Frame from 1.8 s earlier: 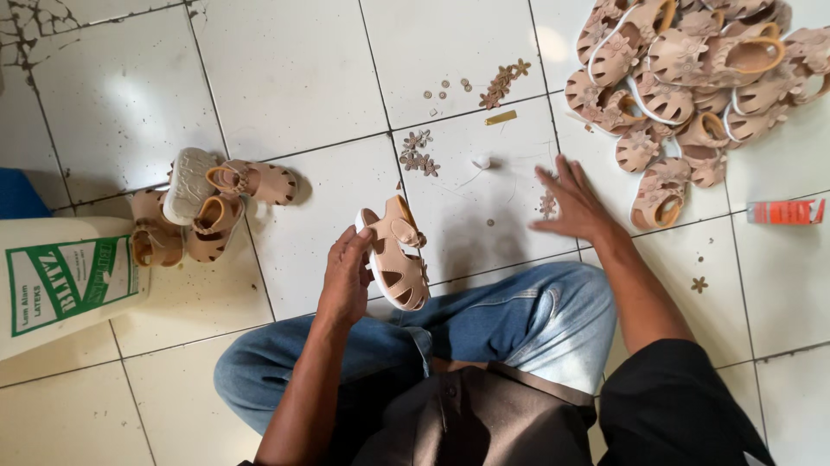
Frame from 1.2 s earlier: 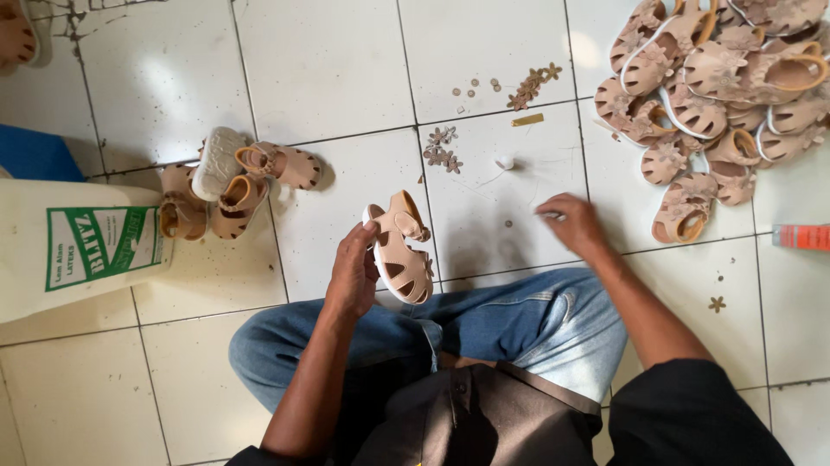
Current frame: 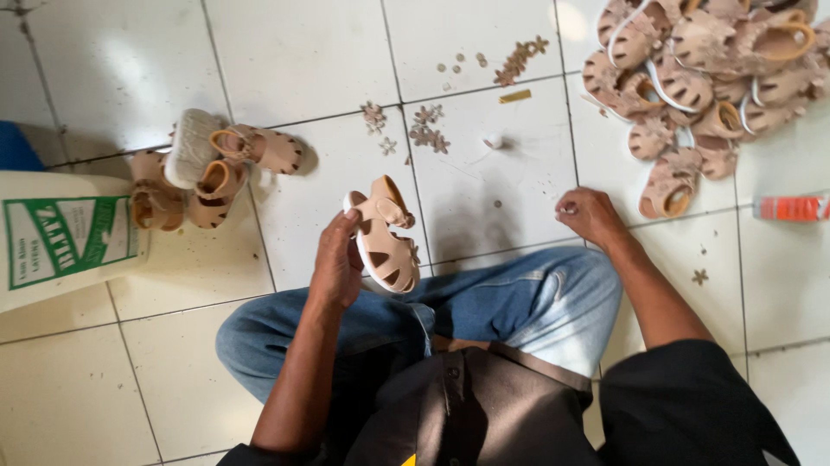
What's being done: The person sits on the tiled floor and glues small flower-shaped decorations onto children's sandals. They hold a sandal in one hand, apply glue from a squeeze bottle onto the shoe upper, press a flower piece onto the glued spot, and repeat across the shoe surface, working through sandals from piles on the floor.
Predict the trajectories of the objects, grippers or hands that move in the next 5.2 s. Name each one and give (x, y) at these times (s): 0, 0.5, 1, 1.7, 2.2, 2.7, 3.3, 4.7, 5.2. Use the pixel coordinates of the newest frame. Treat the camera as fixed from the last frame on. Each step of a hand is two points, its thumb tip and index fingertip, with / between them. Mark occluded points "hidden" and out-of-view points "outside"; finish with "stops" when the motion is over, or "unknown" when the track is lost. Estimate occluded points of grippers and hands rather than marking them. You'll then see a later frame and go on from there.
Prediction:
tan child's sandal with white sole: (384, 238) (369, 236) (362, 254) (378, 299) (430, 195) (420, 190) (417, 191) (420, 198) (415, 191)
tan flower decoration: hidden (397, 135) (382, 163) (422, 285) (461, 174) (425, 166) (423, 167) (430, 184) (429, 176)
left hand: (349, 213)/(369, 209) (334, 211)/(355, 209) (321, 236)/(348, 233) (334, 287)/(359, 270) (391, 176)/(394, 165) (386, 168)/(401, 162) (389, 169)/(396, 161) (398, 176)/(404, 165) (395, 168)/(401, 156)
right hand: (550, 212)/(553, 203) (375, 138)/(378, 126) (370, 142)/(372, 141) (437, 289)/(431, 275) (475, 175)/(474, 167) (440, 168)/(444, 162) (436, 166)/(440, 164) (435, 185)/(434, 182) (438, 179)/(427, 173)

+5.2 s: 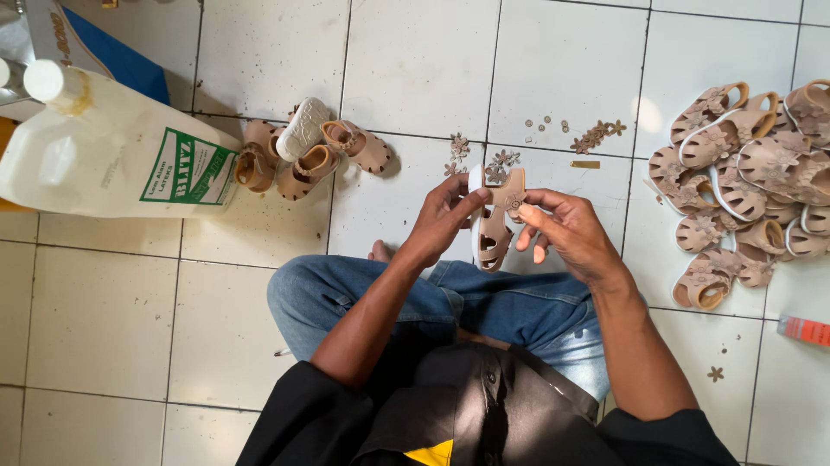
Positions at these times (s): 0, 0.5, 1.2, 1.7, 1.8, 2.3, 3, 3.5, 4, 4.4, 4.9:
tan child's sandal with white sole: (494, 217) (498, 219) (500, 230) (487, 231) (473, 226) (471, 224) (439, 210) (440, 199) (448, 200) (457, 199) (459, 201)
small white glue squeeze bottle: hidden hidden hidden hidden hidden hidden (562, 199) (560, 202) (568, 259) (553, 280) (546, 280)
tan flower decoration: (514, 207) (516, 209) (513, 220) (489, 214) (485, 213) (479, 210) (434, 192) hidden hidden hidden hidden
left hand: (483, 192)/(485, 184) (487, 196)/(487, 184) (487, 211)/(488, 192) (467, 209)/(473, 194) (447, 196)/(467, 197) (443, 201)/(458, 183) (406, 187)/(428, 174) (411, 176)/(458, 180) (426, 178)/(457, 178) (433, 183)/(457, 178) (435, 186)/(458, 180)
right hand: (523, 212)/(511, 204) (521, 213)/(511, 208) (513, 223)/(509, 226) (503, 223)/(500, 218) (517, 224)/(517, 204) (488, 215)/(497, 213) (533, 205)/(569, 188) (542, 194)/(556, 189) (573, 269)/(581, 248) (550, 282)/(566, 265) (543, 284)/(559, 269)

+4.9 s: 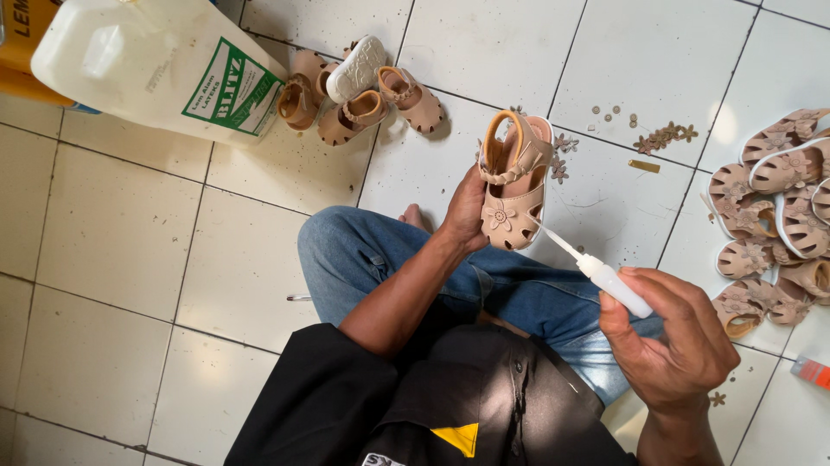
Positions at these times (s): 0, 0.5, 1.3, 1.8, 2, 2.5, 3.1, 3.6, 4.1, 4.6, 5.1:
tan child's sandal with white sole: (515, 180) (516, 181) (517, 182) (513, 182) (513, 183) (497, 181) (462, 179) (463, 181) (473, 174) (499, 178) (516, 184)
small white glue squeeze bottle: (611, 283) (609, 283) (609, 282) (608, 282) (611, 281) (659, 271) (620, 193) (614, 187) stops
tan flower decoration: hidden hidden hidden hidden hidden hidden hidden hidden (658, 141) (696, 168) (544, 211)
left hand: (493, 159)/(519, 157) (497, 160)/(522, 155) (496, 161)/(520, 158) (491, 158)/(519, 159) (491, 160)/(519, 160) (483, 161)/(513, 164) (449, 162)/(470, 161) (449, 163)/(471, 165) (461, 158)/(478, 160) (491, 163)/(508, 161) (497, 161)/(528, 169)
right hand: (607, 286)/(632, 275) (603, 285)/(628, 272) (602, 285)/(627, 271) (602, 285)/(625, 273) (603, 285)/(629, 274) (660, 279)/(678, 261) (610, 176)/(626, 179) (647, 173)/(658, 174) (662, 128)/(664, 138) (706, 171)/(706, 166) (557, 216)/(550, 219)

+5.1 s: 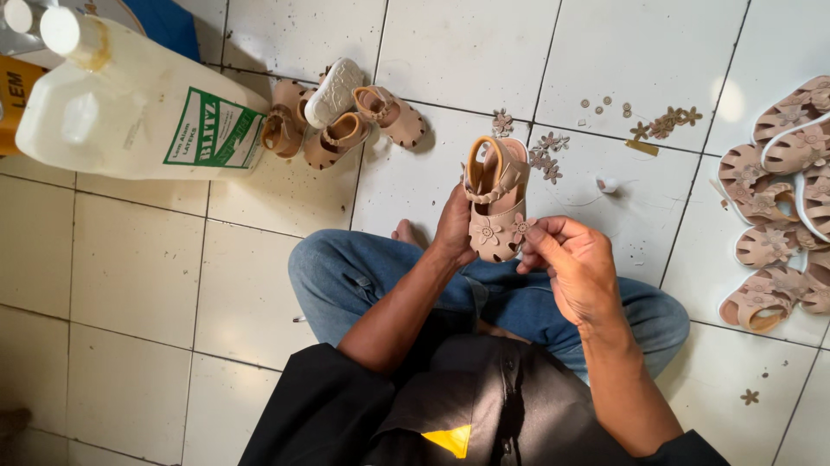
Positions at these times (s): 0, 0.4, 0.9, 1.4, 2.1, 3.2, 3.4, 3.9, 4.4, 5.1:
tan child's sandal with white sole: (497, 198) (499, 199) (500, 199) (499, 202) (497, 266) (509, 271) (509, 270) (506, 269) (497, 271) (507, 266)
tan flower decoration: (521, 227) (517, 231) (517, 232) (516, 236) (494, 289) (499, 302) (497, 302) (494, 298) (485, 302) (510, 297)
left hand: (474, 177)/(507, 182) (482, 178)/(507, 178) (467, 167)/(504, 173) (468, 169)/(502, 178) (495, 219)/(511, 245) (514, 228)/(526, 261) (510, 228)/(528, 247) (506, 228)/(523, 246) (493, 232)/(509, 246) (499, 224)/(524, 246)
right hand: (534, 231)/(528, 233) (530, 234)/(527, 237) (525, 235)/(526, 235) (519, 237)/(523, 237) (489, 295)/(492, 286) (506, 310)/(497, 305) (503, 303)/(497, 300) (503, 308)/(493, 298) (489, 302)/(482, 298) (583, 271)/(511, 301)

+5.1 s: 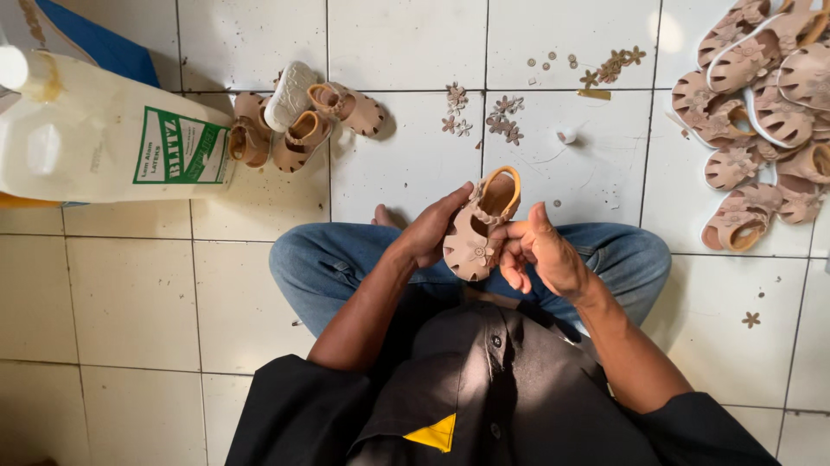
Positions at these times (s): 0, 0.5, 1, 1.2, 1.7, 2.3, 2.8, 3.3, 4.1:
tan child's sandal with white sole: (481, 224) (439, 188) (430, 169) (434, 164) (437, 167) (444, 171) stops
small white glue squeeze bottle: (567, 135) (567, 135) (580, 143) (601, 178) (580, 213) (560, 213) (552, 213) (549, 213) (542, 214)
tan flower decoration: hidden hidden (408, 162) (415, 163) (423, 170) (427, 172) stops
tan flower decoration: (489, 254) (466, 210) (464, 177) (473, 159) (473, 153) (477, 156) stops
left hand: (464, 184)/(494, 203) (408, 172)/(446, 169) (407, 171)/(419, 150) (415, 179)/(415, 151) (421, 195)/(415, 157) (423, 198)/(423, 164) stops
right hand: (544, 207)/(488, 254) (563, 156)/(596, 141) (552, 133)/(568, 126) (593, 175)/(586, 166) (569, 216)/(582, 195) (546, 217)/(557, 198) (540, 216)/(551, 195) (537, 218)/(549, 197) (534, 218)/(544, 198)

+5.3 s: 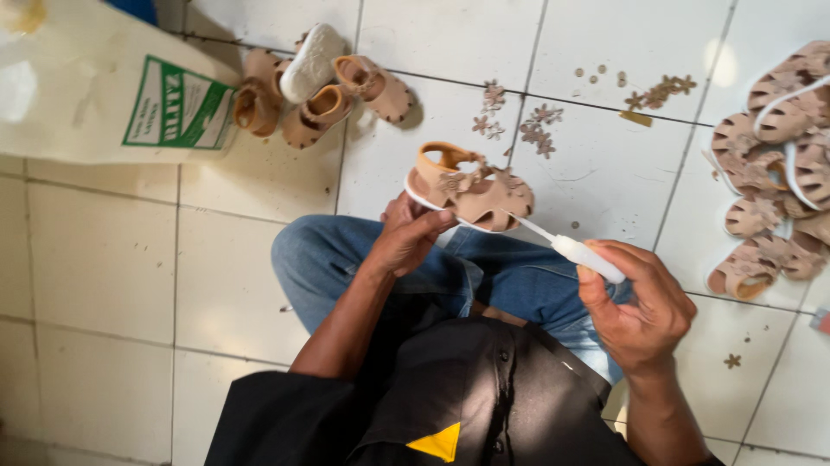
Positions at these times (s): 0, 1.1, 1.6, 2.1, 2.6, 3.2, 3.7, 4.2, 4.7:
tan child's sandal with white sole: (469, 189) (453, 175) (456, 179) (479, 182) (474, 191) (472, 191) (474, 193) (492, 195) (501, 186)
small white glue squeeze bottle: (585, 258) (607, 139) stops
tan flower decoration: (453, 185) (430, 171) (434, 173) (459, 180) (462, 193) (462, 197) (465, 198) (497, 174) (513, 180)
tan flower decoration: (508, 181) (486, 162) (491, 167) (516, 172) (514, 177) (512, 178) (514, 179) hidden hidden
tan flower decoration: hidden (566, 157) (555, 155) (556, 202) (503, 203) (504, 201) (504, 204) (510, 223) (487, 231)
left hand: (444, 215)/(443, 178) (433, 201)/(430, 161) (436, 202)/(435, 164) (455, 210)/(453, 173) (456, 222)/(449, 171) (458, 224)/(448, 171) (459, 224)/(449, 172) (459, 198)/(478, 173) (462, 166)/(490, 163)
right hand: (582, 258)/(599, 241) (563, 144)/(573, 142) (548, 153)/(562, 147) (568, 209)/(569, 200) (512, 207)/(521, 210) (512, 201)/(520, 205) (509, 202)/(528, 208) (541, 213)/(547, 175) (492, 230)/(498, 209)

